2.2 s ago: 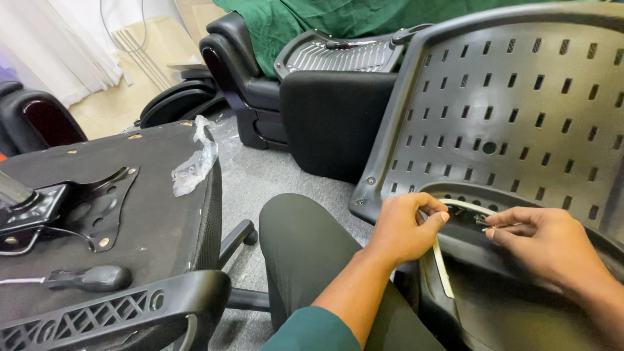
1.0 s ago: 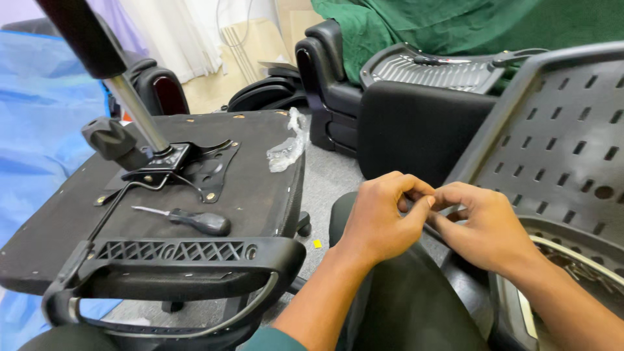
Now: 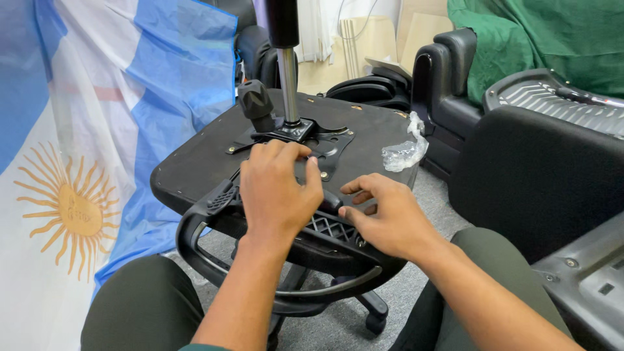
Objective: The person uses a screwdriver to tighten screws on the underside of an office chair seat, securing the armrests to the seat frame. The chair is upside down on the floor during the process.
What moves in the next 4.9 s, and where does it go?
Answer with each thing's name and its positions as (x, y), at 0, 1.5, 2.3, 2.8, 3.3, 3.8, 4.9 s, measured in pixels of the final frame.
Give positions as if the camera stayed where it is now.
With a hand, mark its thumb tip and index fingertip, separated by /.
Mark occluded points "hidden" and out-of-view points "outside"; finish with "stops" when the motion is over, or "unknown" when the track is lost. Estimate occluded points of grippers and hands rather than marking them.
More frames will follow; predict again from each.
black-handled screwdriver: (329, 202) (369, 162) (322, 143) (295, 149) (293, 155) (287, 153) (286, 155)
small metal screw: hidden (270, 207) (299, 213) (299, 215) hidden hidden hidden
left hand: (313, 161)/(307, 156) (268, 208)/(262, 209) (295, 213)/(299, 203) (293, 218)/(297, 207) (307, 221)/(293, 209) (304, 217)/(294, 211) (302, 216)/(297, 207)
right hand: (342, 211)/(344, 190) (377, 157)/(394, 136) (326, 131)/(322, 79) (283, 136)/(279, 88) (290, 135)/(274, 105) (287, 121)/(267, 87) (277, 109)/(264, 79)

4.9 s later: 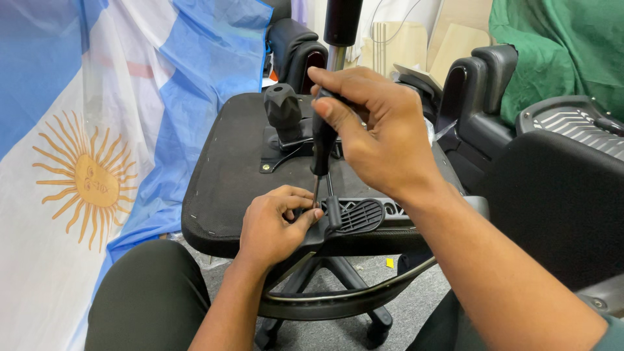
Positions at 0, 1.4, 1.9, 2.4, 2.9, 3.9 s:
right hand: (319, 103)/(310, 70) (317, 150)/(305, 136) (304, 134)/(317, 111) (312, 153)/(307, 138) (315, 125)/(338, 115) (303, 142)/(313, 127)

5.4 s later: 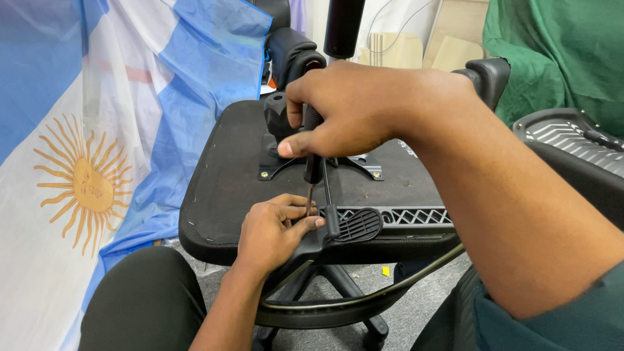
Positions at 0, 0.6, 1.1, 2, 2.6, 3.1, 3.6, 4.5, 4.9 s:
left hand: (322, 222)/(313, 211) (323, 222)/(313, 211) (323, 219)/(316, 211) (323, 220)/(316, 210) (320, 221)/(316, 210) (321, 224)/(316, 210) (320, 220)/(319, 209) (312, 229)/(315, 212) (313, 223)/(313, 211)
right hand: (294, 154)/(307, 122) (303, 157)/(312, 129) (310, 165)/(304, 150) (320, 162)/(315, 142) (311, 152)/(314, 128) (310, 169)/(282, 143) (307, 167)/(298, 146) (292, 166)/(290, 134) (285, 161)/(286, 131)

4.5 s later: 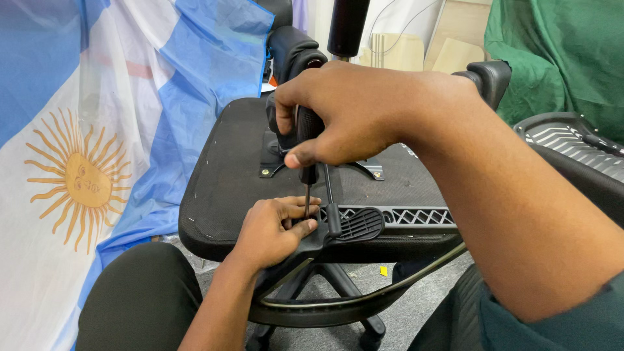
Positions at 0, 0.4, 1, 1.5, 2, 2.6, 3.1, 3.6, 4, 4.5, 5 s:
black-handled screwdriver: (309, 166) (306, 161) (304, 156) (306, 162) (310, 158) (309, 163) (320, 149) (319, 152) (316, 159) (322, 158) (314, 161)
right hand: (296, 163)/(295, 131) (289, 158)/(291, 128) (280, 149)/(297, 112) (300, 164)/(282, 140) (303, 143)/(305, 122) (319, 156)/(305, 132) (323, 135)/(313, 108) (326, 138)/(313, 114) (325, 153)/(305, 127) (312, 146)/(320, 123) (343, 148)/(312, 137)

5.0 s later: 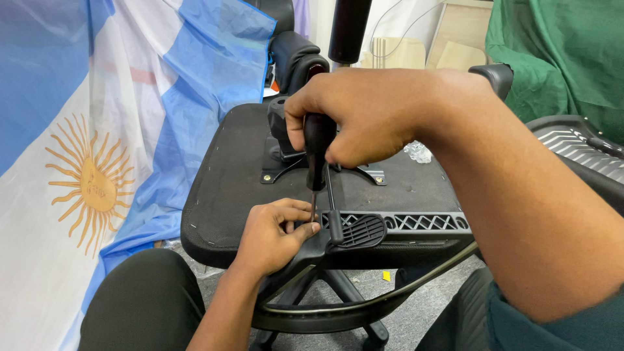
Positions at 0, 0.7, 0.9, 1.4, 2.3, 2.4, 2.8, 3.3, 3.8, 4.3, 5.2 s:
right hand: (344, 155)/(313, 144) (315, 164)/(311, 140) (322, 163)/(305, 151) (318, 155)/(318, 140) (318, 138)/(330, 132) (325, 155)/(317, 142) (327, 166)/(311, 152) (318, 144)/(332, 136) (318, 166)/(297, 142) (309, 160)/(315, 138) (314, 173)/(293, 142)

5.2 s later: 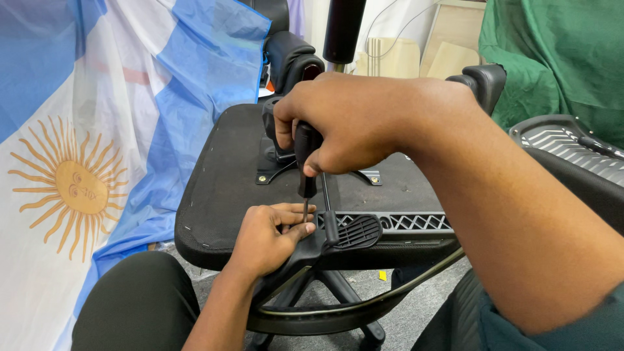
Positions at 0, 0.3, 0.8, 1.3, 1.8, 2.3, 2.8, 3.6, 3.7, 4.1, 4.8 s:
black-handled screwdriver: (307, 175) (312, 175) (327, 162) (321, 163) (321, 161) (319, 163) (315, 170) (314, 170) (311, 170) (313, 171) (307, 170)
right hand: (310, 175)/(288, 143) (315, 173)/(313, 144) (329, 146)/(345, 137) (299, 146)/(345, 134) (315, 129)/(334, 125) (324, 156)/(312, 124) (316, 161)/(312, 139) (311, 170)/(291, 139) (306, 161)/(324, 134) (314, 162)/(315, 146) (297, 165)/(296, 139)

